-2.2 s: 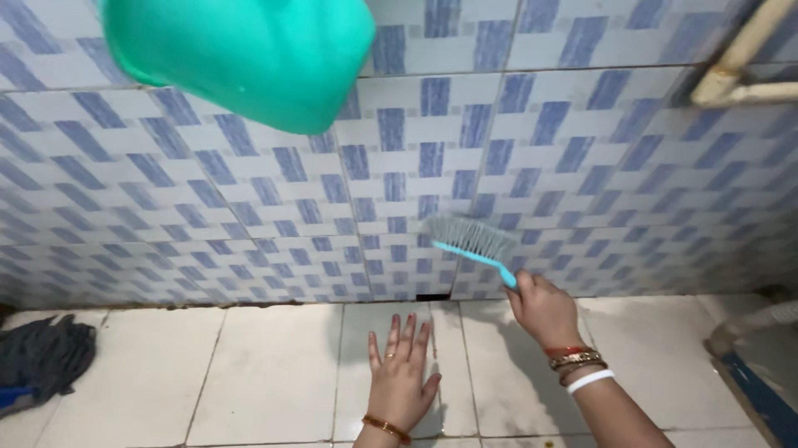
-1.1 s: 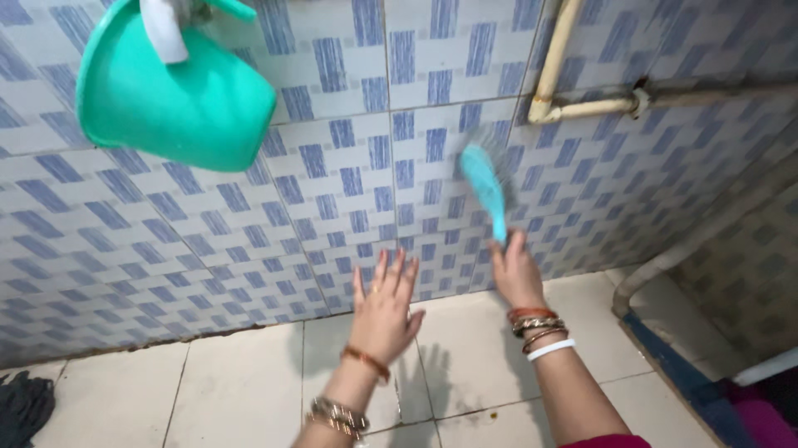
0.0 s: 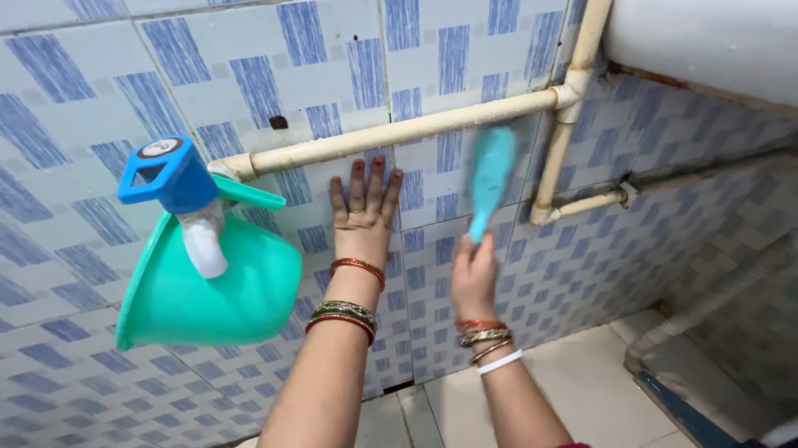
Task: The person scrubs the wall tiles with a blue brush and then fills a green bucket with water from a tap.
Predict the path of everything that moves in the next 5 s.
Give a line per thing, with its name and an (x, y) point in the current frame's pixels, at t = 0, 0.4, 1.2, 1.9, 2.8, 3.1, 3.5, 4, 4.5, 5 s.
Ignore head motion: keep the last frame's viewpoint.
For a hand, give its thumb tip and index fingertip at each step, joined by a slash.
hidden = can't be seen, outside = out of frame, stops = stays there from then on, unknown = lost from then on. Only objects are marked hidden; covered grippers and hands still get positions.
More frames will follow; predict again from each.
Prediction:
blue scrub brush with grey handle: (486, 197) (506, 206) (444, 232) (430, 304) (498, 311) (430, 271) (479, 287) (474, 320) (461, 311) (416, 286)
right hand: (465, 241)/(463, 246) (492, 249)/(494, 254) (448, 277)/(453, 284) (435, 341)/(443, 335) (476, 327)/(465, 332) (422, 313)/(420, 315) (453, 308)/(442, 316) (452, 333)/(443, 343) (450, 340)/(448, 344) (421, 323)/(420, 325)

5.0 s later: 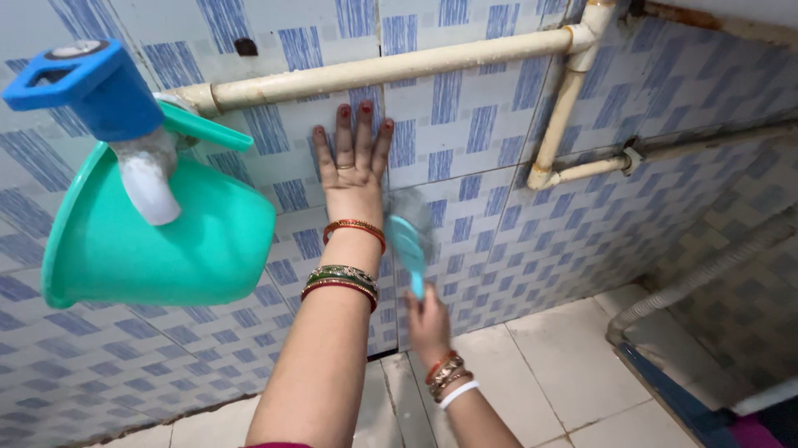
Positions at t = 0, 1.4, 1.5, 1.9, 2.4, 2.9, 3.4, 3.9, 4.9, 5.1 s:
blue scrub brush with grey handle: (410, 253) (451, 301) (469, 290) (428, 309) (407, 304) (428, 279) (489, 257) (486, 272) (437, 291) (498, 250)
left hand: (357, 174)/(386, 116) (376, 305)/(368, 244) (391, 342)/(368, 275) (437, 388)/(401, 332) (446, 391)/(411, 339) (452, 388)/(418, 337) (453, 389)/(419, 338) (456, 381)/(421, 328) (461, 367)/(431, 312) (452, 369)/(421, 315)
right hand: (413, 292)/(412, 294) (449, 334)/(452, 333) (448, 319)/(446, 323) (440, 342)/(449, 337) (428, 340)/(437, 338) (441, 319)/(448, 319) (473, 297)/(474, 305) (477, 307)/(480, 317) (448, 324)/(458, 318) (472, 285)/(471, 293)

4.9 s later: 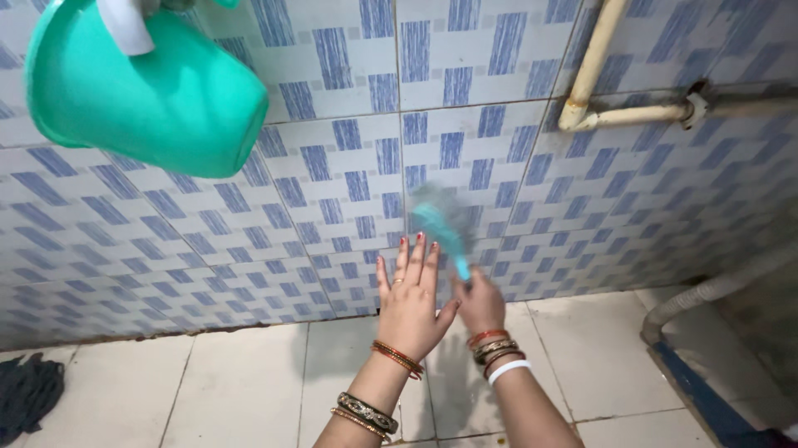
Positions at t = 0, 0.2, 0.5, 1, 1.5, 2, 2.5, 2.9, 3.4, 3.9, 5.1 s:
blue scrub brush with grey handle: (449, 239) (517, 203) (413, 213) (399, 241) (472, 264) (454, 294) (465, 318) (419, 256) (463, 233) (448, 296) (462, 278)
left hand: (454, 303)/(431, 244) (444, 303)/(421, 246) (436, 306)/(415, 248) (431, 312)/(410, 256) (425, 318)/(404, 265) (421, 340)/(398, 289) (445, 353)/(421, 303) (459, 330)/(418, 280) (409, 260)/(442, 233) (411, 307)/(436, 286) (413, 290)/(440, 270)
right hand: (454, 272)/(466, 270) (484, 235)/(483, 245) (426, 248)/(437, 249) (421, 277)/(435, 275) (471, 296)/(482, 300) (471, 318)/(482, 313) (475, 335)/(486, 336) (442, 301)/(429, 290) (484, 270)/(477, 266) (527, 263)/(516, 258) (534, 255)/(528, 250)

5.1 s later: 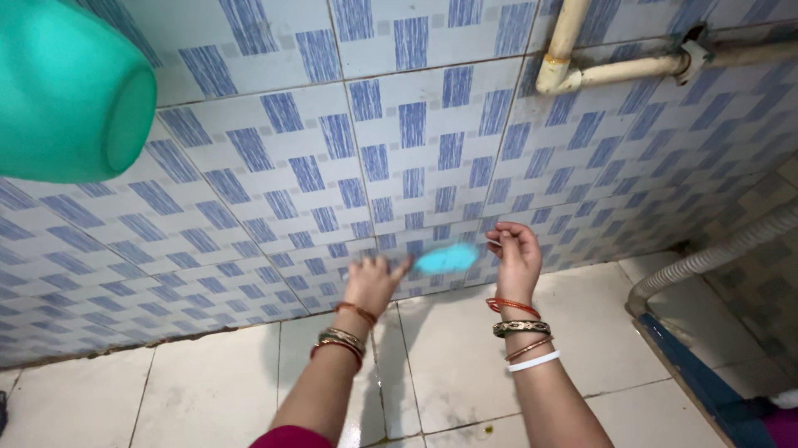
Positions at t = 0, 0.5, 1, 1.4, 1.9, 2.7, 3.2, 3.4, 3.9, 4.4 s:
blue scrub brush with grey handle: (431, 263) (462, 213) (415, 251) (378, 292) (390, 282) (366, 304) (439, 285) (393, 300) (421, 293) (469, 292)
left hand: (378, 282)/(406, 257) (401, 251)/(422, 222) (357, 266)/(367, 248) (346, 289)/(348, 286) (339, 299)/(344, 286) (329, 320)/(331, 298) (401, 300)/(399, 291) (357, 318)/(352, 308) (382, 321)/(380, 311) (300, 243)/(351, 214)
right hand: (507, 232)/(500, 228) (510, 228)/(504, 223) (507, 226)/(501, 221) (497, 230)/(491, 224) (498, 229)/(491, 223) (517, 229)/(512, 223) (513, 228)/(506, 223) (463, 253)/(455, 253) (393, 296)/(384, 298) (452, 287)/(450, 296)

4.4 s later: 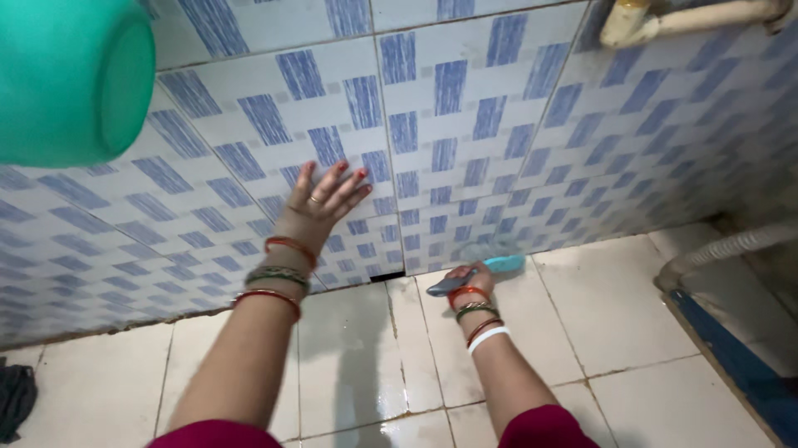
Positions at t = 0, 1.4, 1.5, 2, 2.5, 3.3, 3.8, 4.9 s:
blue scrub brush with grey handle: (491, 266) (448, 269) (404, 281) (480, 264) (495, 265) (454, 253) (503, 234) (537, 182)
left hand: (315, 216)/(369, 185) (367, 240)/(365, 183) (366, 237)/(367, 183) (353, 216)/(373, 182) (343, 212)/(368, 184) (358, 222)/(372, 187) (359, 231)/(365, 186) (362, 222)/(373, 178)
right hand: (473, 261)/(471, 270) (428, 271)/(426, 280) (393, 285)/(394, 294) (462, 263)/(461, 271) (478, 264)/(477, 271) (434, 261)/(425, 274) (476, 234)/(469, 245) (511, 207)/(518, 210)

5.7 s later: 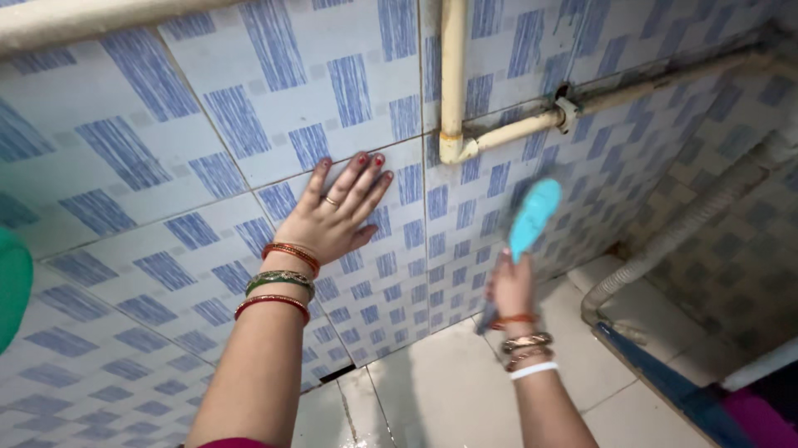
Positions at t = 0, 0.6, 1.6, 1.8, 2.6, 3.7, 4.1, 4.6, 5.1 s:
blue scrub brush with grey handle: (525, 234) (556, 199) (413, 263) (508, 227) (531, 202) (471, 253) (439, 242) (471, 257) (476, 270)
right hand: (500, 252)/(496, 262) (525, 218)/(522, 226) (429, 273)/(437, 270) (493, 248)/(499, 248) (506, 222)/(513, 227) (463, 270)/(468, 272) (429, 270)/(436, 269) (446, 272)/(442, 274) (452, 277)/(450, 282)

